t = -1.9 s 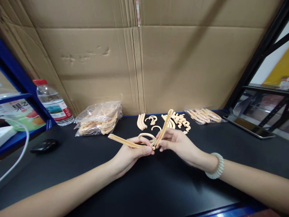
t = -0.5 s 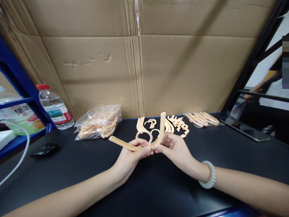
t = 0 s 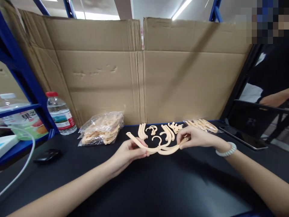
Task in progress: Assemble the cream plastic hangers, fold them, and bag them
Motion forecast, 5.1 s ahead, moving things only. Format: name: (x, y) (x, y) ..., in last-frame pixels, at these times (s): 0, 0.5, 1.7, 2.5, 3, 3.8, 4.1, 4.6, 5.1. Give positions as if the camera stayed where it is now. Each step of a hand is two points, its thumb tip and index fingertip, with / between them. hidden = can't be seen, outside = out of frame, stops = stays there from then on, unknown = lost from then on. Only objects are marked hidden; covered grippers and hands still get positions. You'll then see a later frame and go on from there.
cream plastic hanger: (158, 149) (162, 156) (158, 146) stops
cream hanger arm: (140, 131) (140, 131) (140, 131) (138, 132) (135, 130) (145, 152) (144, 152) (146, 158) (146, 158)
cream hanger hook: (149, 128) (149, 128) (149, 128) (149, 128) (157, 119) (162, 144) (167, 139) (165, 140) (163, 140)
left hand: (149, 151)/(145, 149) (139, 159)/(141, 160) (137, 151)/(139, 151) (141, 131)/(140, 129) (139, 131)/(137, 128) (153, 151)/(148, 153) (152, 152)/(146, 153) (151, 159)/(148, 159) (152, 159)/(149, 160)
right hand: (179, 150)/(179, 147) (182, 157)/(183, 153) (177, 146)/(177, 145) (151, 133)/(150, 134) (158, 117)/(158, 120) (165, 142)/(164, 140) (165, 146)/(165, 141) (164, 151)/(164, 153) (162, 152)/(164, 154)

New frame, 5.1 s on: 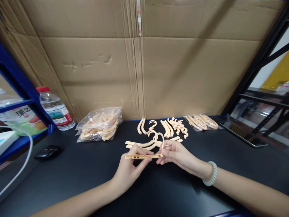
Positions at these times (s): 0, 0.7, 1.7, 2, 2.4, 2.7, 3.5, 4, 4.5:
cream hanger arm: (144, 157) (144, 158) (141, 149) (137, 145) (135, 146) stops
cream hanger hook: (161, 139) (161, 142) (157, 143) (152, 139) (150, 138) (150, 138) (150, 142) (150, 145) (149, 146)
cream hanger arm: (164, 128) (164, 128) (164, 128) (164, 128) (163, 124) (167, 125) (166, 130) (163, 139) (159, 144)
left hand: (149, 157)/(146, 159) (151, 159)/(149, 160) (157, 159)/(150, 154) (154, 154)/(152, 151) (153, 153)/(151, 151) (152, 152)/(151, 151) (154, 157)/(150, 153) (155, 159)/(151, 157) (155, 158)/(152, 157)
right hand: (160, 151)/(162, 153) (157, 153)/(161, 154) (155, 157)/(158, 158) (162, 138)/(160, 136) (164, 132)/(163, 135) (171, 121)/(168, 123) (160, 146)/(161, 143) (157, 153)/(153, 148) (154, 159)/(151, 154)

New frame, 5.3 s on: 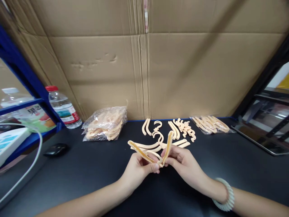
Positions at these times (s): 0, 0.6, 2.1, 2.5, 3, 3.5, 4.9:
cream hanger arm: (143, 154) (137, 148) (148, 154) (149, 154) (147, 154) (146, 153) (139, 151)
cream hanger hook: (155, 155) (155, 142) (159, 138) (159, 138) (158, 138) (157, 136) (156, 135)
cream hanger arm: (168, 149) (170, 150) (173, 153) (174, 153) (171, 153) (171, 152) (171, 150)
cream hanger hook: (158, 125) (158, 125) (158, 125) (158, 125) (158, 125) (158, 125) (168, 129)
left hand: (163, 166)/(159, 164) (157, 157)/(152, 156) (140, 154)/(143, 153) (142, 154)/(148, 151) (141, 154)/(146, 153) (139, 150)/(145, 145) (144, 124)/(144, 118)
right hand: (162, 160)/(162, 159) (165, 156)/(165, 151) (184, 150)/(185, 150) (185, 152)/(184, 152) (182, 151)/(177, 147) (178, 143)/(175, 144) (177, 132)/(171, 131)

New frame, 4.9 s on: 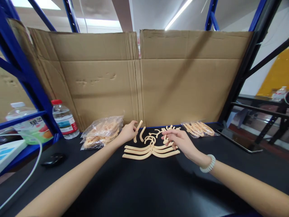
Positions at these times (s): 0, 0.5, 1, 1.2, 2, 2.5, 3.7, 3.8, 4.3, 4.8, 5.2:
cream hanger arm: (137, 130) (145, 157) (141, 156) (141, 157) (143, 163) (142, 158) (138, 152) (138, 151) (138, 151) (138, 151) (137, 153)
cream hanger hook: (159, 133) (162, 143) (168, 150) (168, 151) (162, 150) (163, 152) (148, 151) (148, 150) (151, 149) (152, 149) (153, 152)
cream hanger arm: (164, 134) (164, 134) (164, 134) (164, 134) (164, 134) (164, 134) (164, 132) (164, 132) (165, 132) (158, 131) (162, 134)
left hand: (140, 131)/(140, 126) (149, 156)/(146, 158) (151, 161)/(147, 159) (150, 161)/(147, 160) (151, 165)/(150, 165) (152, 164)/(151, 163) (153, 162)/(146, 160) (152, 162)/(147, 160) (151, 160)/(150, 160) (153, 160)/(150, 160) (153, 164)/(152, 161)
right hand: (166, 135)/(162, 135) (163, 152)/(164, 142) (161, 161)/(160, 158) (160, 160)/(160, 159) (157, 159)/(158, 163) (156, 159)/(158, 162) (166, 141)/(164, 144) (165, 141)/(163, 144) (164, 137)/(164, 139) (168, 135)/(164, 136) (161, 149)/(160, 146)

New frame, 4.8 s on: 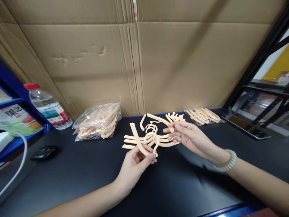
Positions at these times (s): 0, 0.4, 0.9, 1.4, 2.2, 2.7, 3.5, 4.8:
cream hanger arm: (139, 143) (138, 147) (136, 153) (135, 153) (132, 152) (131, 151) (129, 149) (134, 142)
cream hanger hook: (154, 140) (156, 143) (153, 149) (152, 150) (149, 146) (150, 142) (145, 139) (152, 133)
cream hanger arm: (162, 121) (166, 124) (165, 137) (166, 138) (163, 141) (163, 139) (167, 136) (170, 148)
left hand: (157, 153)/(153, 152) (157, 157)/(155, 154) (159, 159)/(157, 157) (159, 159)/(158, 158) (156, 156)/(155, 155) (156, 153)/(153, 152) (153, 153)/(151, 151) (144, 144)/(140, 142)
right hand: (174, 125)/(169, 125) (166, 140)/(163, 137) (160, 153)/(158, 149) (158, 155)/(158, 153) (156, 156)/(158, 154) (157, 154)/(156, 153) (157, 154)/(156, 149) (176, 147)/(177, 145)

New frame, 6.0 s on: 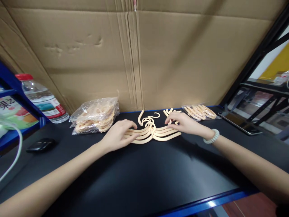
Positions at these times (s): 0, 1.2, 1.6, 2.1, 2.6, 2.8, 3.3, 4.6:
cream hanger arm: (140, 142) (128, 142) stops
cream hanger arm: (140, 118) (133, 137) (133, 141) (139, 146) (140, 151) (140, 150) (141, 151) (138, 150)
cream hanger hook: (155, 116) (161, 128) (166, 129) (160, 137) (160, 137) (161, 136) (161, 136) (158, 139)
left hand: (138, 133)/(137, 130) (140, 135)/(137, 138) (147, 144)/(139, 138) (151, 151)/(147, 148) (154, 153)/(151, 153) (155, 153)/(154, 152) (155, 153)/(153, 152) (159, 155)/(153, 155)
right hand: (166, 125)/(166, 125) (164, 132)/(162, 129) (162, 139)/(164, 128) (157, 146)/(156, 147) (157, 148)/(160, 148) (156, 147)/(161, 148) (159, 148)/(163, 149) (155, 152)/(159, 153)

